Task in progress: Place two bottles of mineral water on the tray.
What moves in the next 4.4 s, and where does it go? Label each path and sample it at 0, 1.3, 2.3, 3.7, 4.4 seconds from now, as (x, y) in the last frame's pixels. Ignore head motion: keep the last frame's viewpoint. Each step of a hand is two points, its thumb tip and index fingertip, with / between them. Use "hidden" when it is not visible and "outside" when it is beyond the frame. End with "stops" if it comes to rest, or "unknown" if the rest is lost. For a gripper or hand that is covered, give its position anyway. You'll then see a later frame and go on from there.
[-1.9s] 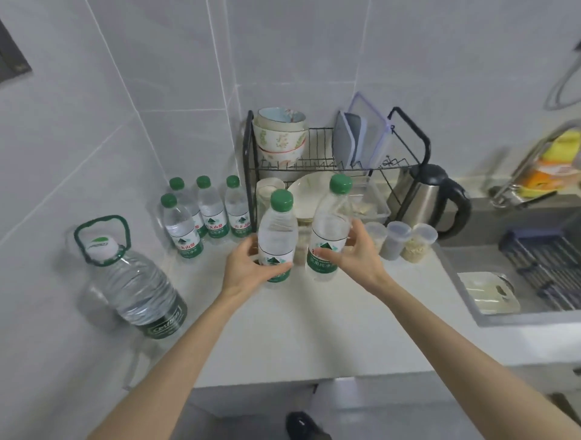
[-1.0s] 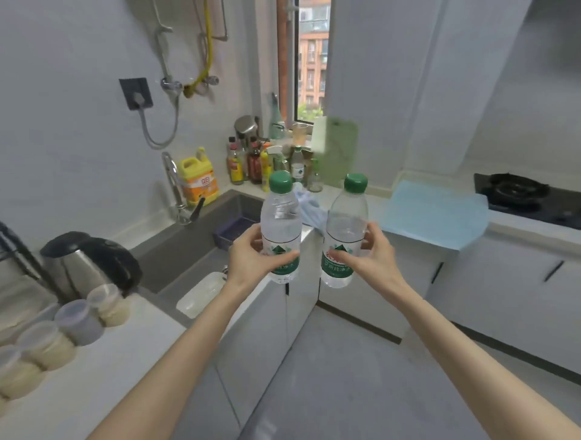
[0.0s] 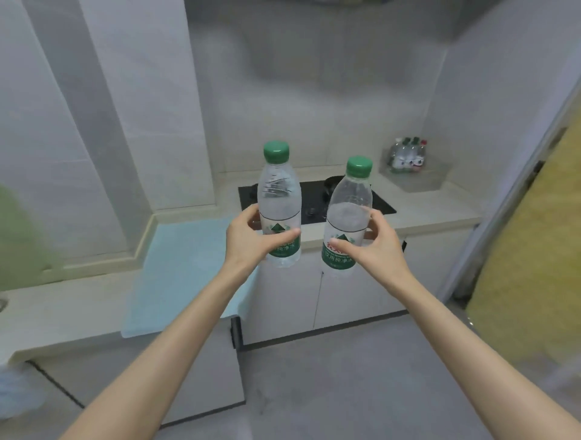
small green-capped water bottle: (280, 208) (430, 131) (422, 139) (417, 159) (417, 159)
small green-capped water bottle: (348, 218) (467, 138) (441, 136) (430, 156) (428, 158)
left hand: (298, 231)/(278, 209) (439, 141)/(426, 133) (429, 145)/(420, 138) (414, 158)/(409, 151) (411, 167)/(399, 154)
right hand: (331, 242)/(351, 210) (458, 147)/(468, 136) (436, 142)/(444, 135) (428, 154)/(429, 147) (432, 157)/(429, 148)

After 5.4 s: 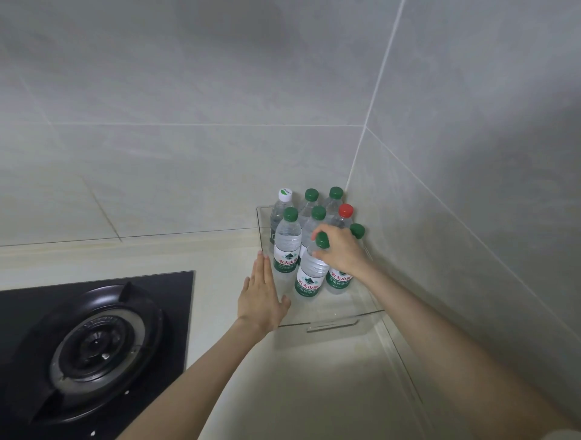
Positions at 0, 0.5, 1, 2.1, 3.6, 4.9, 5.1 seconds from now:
left hand: (287, 289)/(263, 252) (286, 289)/(263, 253) (264, 278)/(260, 253) unknown
right hand: (314, 250)/(314, 239) (322, 246)/(318, 231) (327, 248)/(322, 223) outside unknown

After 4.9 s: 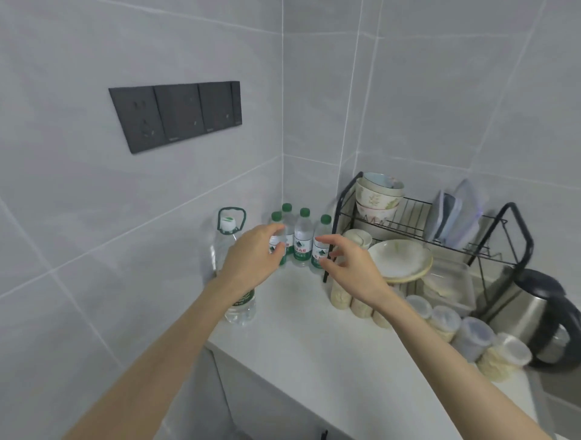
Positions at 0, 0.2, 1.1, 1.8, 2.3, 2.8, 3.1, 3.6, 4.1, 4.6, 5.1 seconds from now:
small green-capped water bottle: (277, 238) (277, 238) (277, 246) (313, 285) (346, 303) (343, 307) (345, 302) (347, 303) (341, 305) stops
small green-capped water bottle: (321, 243) (321, 243) (321, 243) (321, 243) (321, 243) (321, 243) (321, 243) (321, 244) (309, 273) (311, 289) (310, 291)
left hand: (282, 239)/(284, 220) (289, 227)/(286, 211) (282, 219)/(278, 218) (321, 251)/(320, 245) (357, 276)/(358, 268) (316, 241)/(319, 232) (322, 221)/(322, 208) (328, 225)/(321, 221) (318, 248)/(311, 242) (320, 267)/(318, 255) (319, 302)/(312, 267)
right hand: (319, 259)/(315, 238) (319, 233)/(314, 218) (323, 220)/(316, 209) (333, 235)/(330, 220) (360, 252)/(356, 240) (332, 268)/(331, 260) (339, 259)/(339, 256) (341, 256)/(349, 259) (337, 263)/(341, 265) (336, 273)/(346, 266) (329, 302)/(346, 277)

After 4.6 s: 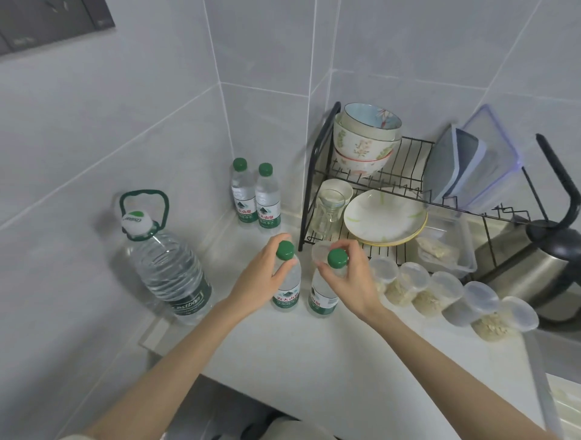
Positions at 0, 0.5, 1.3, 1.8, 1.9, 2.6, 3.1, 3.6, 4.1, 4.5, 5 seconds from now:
small green-capped water bottle: (327, 285) (326, 283) (332, 276) (379, 321) (401, 348) hidden hidden hidden hidden hidden hidden
small green-capped water bottle: (286, 279) (286, 275) (292, 268) (312, 312) (326, 332) hidden hidden hidden hidden hidden hidden
left hand: (296, 259)/(291, 239) (298, 298)/(285, 253) (310, 291)/(291, 241) (330, 353)/(317, 264) (348, 374)/(338, 279) unknown
right hand: (318, 263)/(331, 251) (311, 299)/(332, 264) (319, 297)/(344, 255) (353, 342)/(401, 292) (372, 371)/(432, 316) unknown

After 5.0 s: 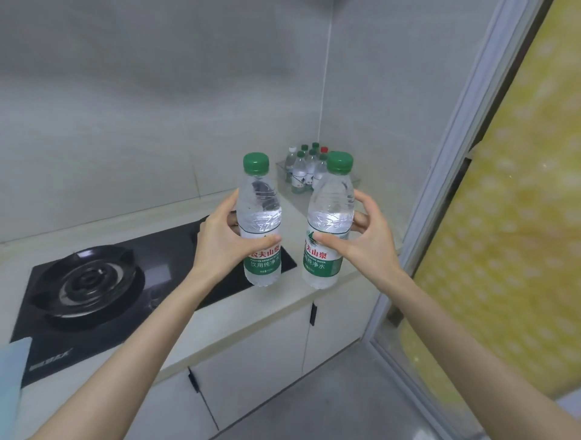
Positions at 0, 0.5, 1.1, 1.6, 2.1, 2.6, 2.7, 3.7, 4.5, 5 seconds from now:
small green-capped water bottle: (329, 222) (345, 159) (354, 134) (342, 151) (337, 172) stops
small green-capped water bottle: (260, 221) (301, 166) (314, 147) (309, 166) (307, 184) (307, 189) (307, 187) (308, 181) stops
left hand: (282, 240)/(261, 194) (316, 170)/(297, 146) (331, 144)/(308, 130) (324, 163)/(307, 153) (321, 180)/(305, 172) (319, 185)/(302, 177) (319, 182)/(301, 175) (303, 185)/(294, 177) (301, 191)/(293, 178) (300, 192)/(293, 178)
right hand: (315, 240)/(342, 192) (338, 173)/(353, 148) (345, 146)/(356, 126) (337, 161)/(341, 146) (334, 180)/(337, 168) (337, 184)/(337, 172) (335, 184)/(336, 173) (309, 166)/(306, 161) (328, 157)/(325, 155) (339, 167)/(338, 162)

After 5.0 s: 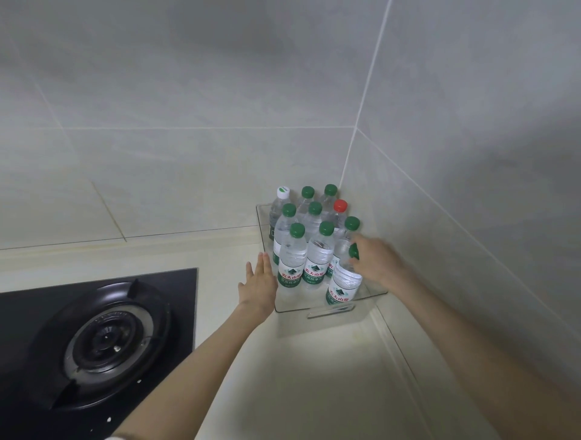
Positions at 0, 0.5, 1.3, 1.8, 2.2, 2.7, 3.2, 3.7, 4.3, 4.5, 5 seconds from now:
left hand: (265, 285)/(262, 252) (267, 281)/(263, 253) (254, 266)/(252, 240) (191, 389)/(186, 339) outside unknown
right hand: (350, 259)/(353, 244) (361, 252)/(360, 241) (344, 274)/(342, 248) (292, 390)/(286, 344) outside unknown

